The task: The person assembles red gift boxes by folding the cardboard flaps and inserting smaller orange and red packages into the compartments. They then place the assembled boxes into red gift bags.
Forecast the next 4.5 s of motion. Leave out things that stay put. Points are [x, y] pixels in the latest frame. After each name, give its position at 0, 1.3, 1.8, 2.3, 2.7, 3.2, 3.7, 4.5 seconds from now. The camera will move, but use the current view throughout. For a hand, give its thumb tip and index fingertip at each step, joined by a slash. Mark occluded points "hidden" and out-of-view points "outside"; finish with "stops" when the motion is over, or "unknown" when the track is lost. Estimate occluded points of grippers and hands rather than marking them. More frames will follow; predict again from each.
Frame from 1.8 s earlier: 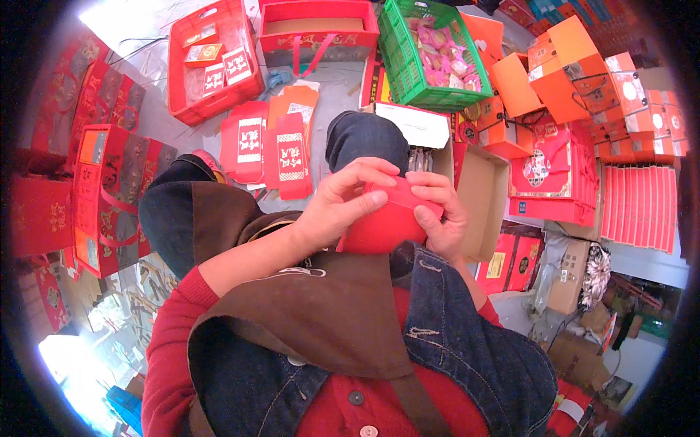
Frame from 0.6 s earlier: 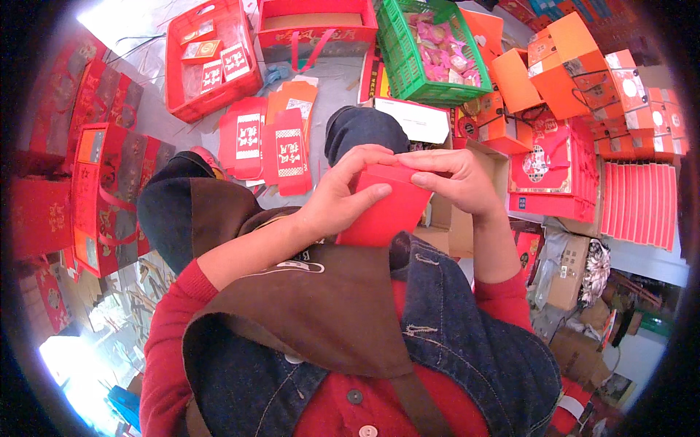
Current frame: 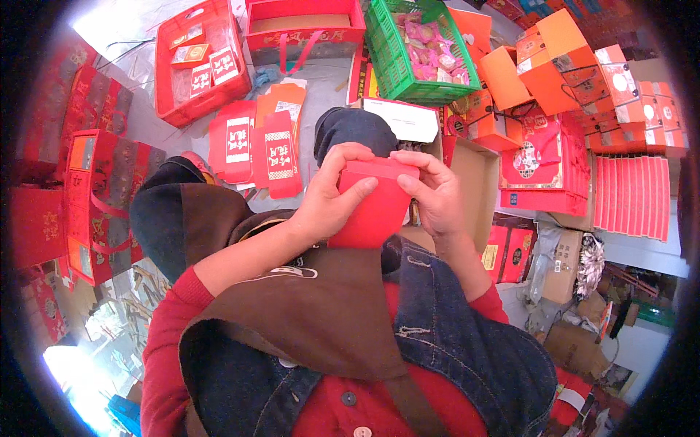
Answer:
red gift box with white lettering: [370, 203] [347, 204] [330, 215] [338, 216] [346, 220] [340, 224] [347, 218] [228, 123]
left hand: [372, 184]/[368, 157] [374, 185]/[354, 146] [372, 185]/[369, 159] [370, 186]/[369, 167] [376, 197]/[374, 175] [373, 196]/[371, 182] [374, 194]/[362, 162] [272, 135]/[267, 130]
right hand: [401, 179]/[400, 153] [387, 165]/[373, 146] [393, 178]/[389, 166] [402, 191]/[411, 174] [399, 197]/[409, 185] [394, 199]/[400, 187] [413, 197]/[417, 159] [295, 148]/[293, 133]

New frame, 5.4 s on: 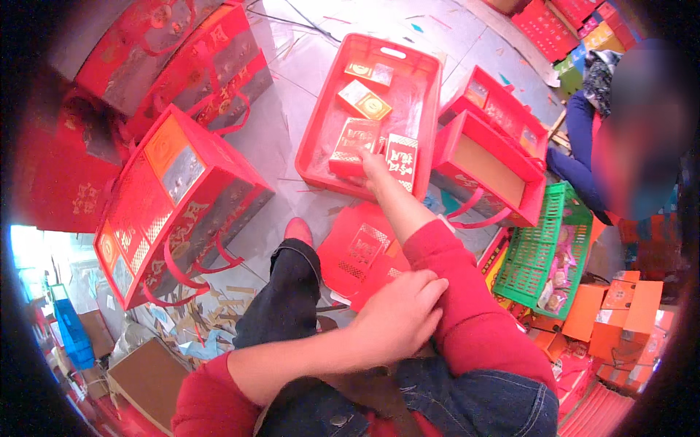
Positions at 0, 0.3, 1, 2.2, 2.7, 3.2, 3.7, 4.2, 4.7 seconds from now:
flat red carton blank: [385, 273] [385, 273] [386, 286] [366, 268] stops
orange carton with white flaps: [423, 247] [423, 247] [423, 247] [414, 255] [426, 265] [487, 428] outside outside outside
left hand: [435, 314]/[444, 281] [424, 305]/[436, 275] [399, 239]/[406, 221] [383, 253]/[397, 243] [420, 248]/[420, 230] [453, 371]/[469, 353] [444, 420]/[461, 412] outside/[496, 413] outside/[480, 398]
right hand: [358, 144]/[359, 147] [365, 161]/[371, 166] [376, 294]/[393, 295] [393, 245]/[425, 254] [452, 263]/[451, 261] [514, 409]/[540, 410] [498, 436]/[518, 431] outside [498, 423]/[520, 402]

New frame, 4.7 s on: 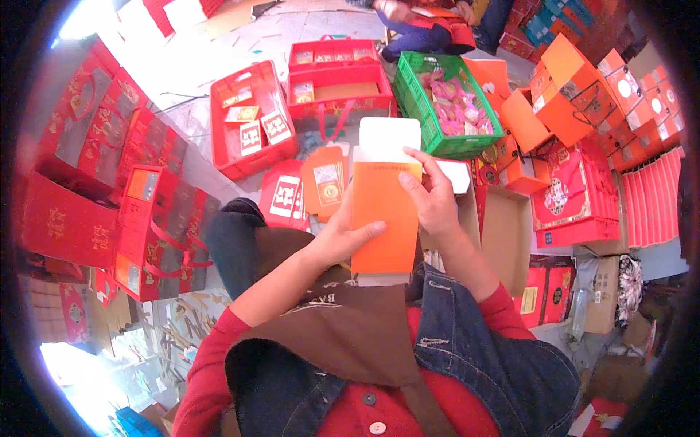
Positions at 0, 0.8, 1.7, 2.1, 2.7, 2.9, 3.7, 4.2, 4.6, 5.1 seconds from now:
orange carton with white flaps: [385, 213] [444, 220] [433, 228] [429, 227] [426, 228] [427, 226] [426, 227] [425, 228] [423, 229] [420, 230]
left hand: [383, 228]/[364, 176] [417, 206]/[418, 191] [429, 222]/[427, 181] [429, 224]/[426, 184] [426, 219]/[430, 191] [422, 214]/[425, 190] [415, 211]/[422, 189] [420, 215]/[425, 183] [420, 219]/[424, 190] [418, 218]/[422, 202]
right hand: [401, 178]/[405, 152] [451, 186]/[465, 165] [438, 202]/[434, 186] [436, 206]/[432, 191] [439, 208]/[437, 200] [452, 200]/[451, 192] [451, 206]/[450, 205] [439, 203]/[441, 197] [436, 207]/[437, 203] [440, 218]/[434, 207]

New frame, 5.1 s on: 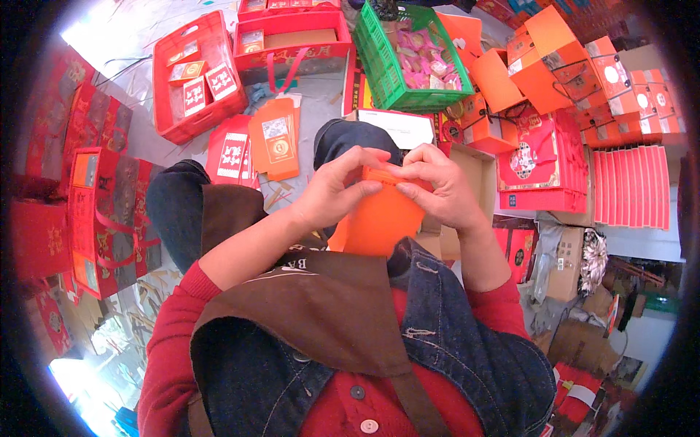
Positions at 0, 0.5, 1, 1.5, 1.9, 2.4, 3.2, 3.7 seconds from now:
orange carton with white flaps: [380, 213] [378, 210] [375, 210] [376, 209] [355, 195] [297, 164] [225, 168] [289, 144]
white wrapped snack packet: hidden hidden hidden hidden hidden hidden [408, 211] [381, 181]
left hand: [377, 186]/[382, 168] [379, 181]/[377, 147] [376, 181]/[373, 149] [363, 176]/[366, 165] [342, 147]/[339, 130] [263, 97]/[266, 98] [198, 133]/[215, 132] [234, 130]/[248, 128]
right hand: [403, 188]/[396, 175] [389, 174]/[378, 155] [388, 181]/[372, 164] [402, 184]/[402, 166] [375, 159]/[403, 136] [410, 173]/[401, 168] [410, 215]/[412, 214] [409, 198]/[401, 172]

